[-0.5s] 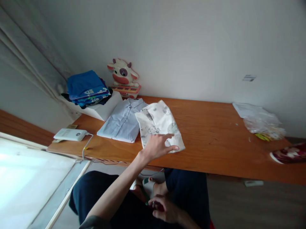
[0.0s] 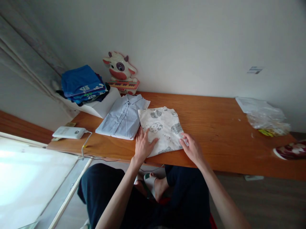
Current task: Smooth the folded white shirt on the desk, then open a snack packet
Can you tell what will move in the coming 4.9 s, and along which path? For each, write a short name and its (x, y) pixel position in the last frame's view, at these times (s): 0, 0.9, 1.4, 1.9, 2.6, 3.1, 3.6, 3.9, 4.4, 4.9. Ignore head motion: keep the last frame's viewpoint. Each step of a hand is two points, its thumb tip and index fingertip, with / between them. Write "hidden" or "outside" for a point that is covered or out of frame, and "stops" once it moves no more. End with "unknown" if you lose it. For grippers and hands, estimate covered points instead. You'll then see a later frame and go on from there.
yellow snack packet: (57, 139) (57, 139) (49, 133) (101, 161) (157, 179) (157, 189) (160, 187) (158, 184) (161, 191) (159, 189)
left hand: (157, 140)/(150, 129) (53, 137)/(54, 137) (48, 136)/(49, 135) (93, 145)/(94, 148) (146, 170)/(146, 175) (153, 175)/(151, 180) (141, 179)/(143, 177) (152, 178)/(155, 173) (161, 185)/(161, 191) (158, 182)/(158, 188)
right hand: (181, 141)/(181, 136) (177, 135)/(183, 126) unknown

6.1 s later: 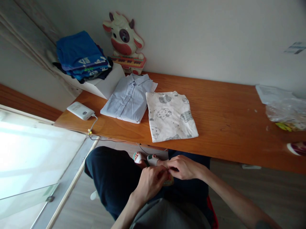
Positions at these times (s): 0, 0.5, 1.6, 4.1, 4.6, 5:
right hand: (171, 171)/(170, 175) (168, 172)/(171, 175) (169, 171)/(174, 176) outside unknown

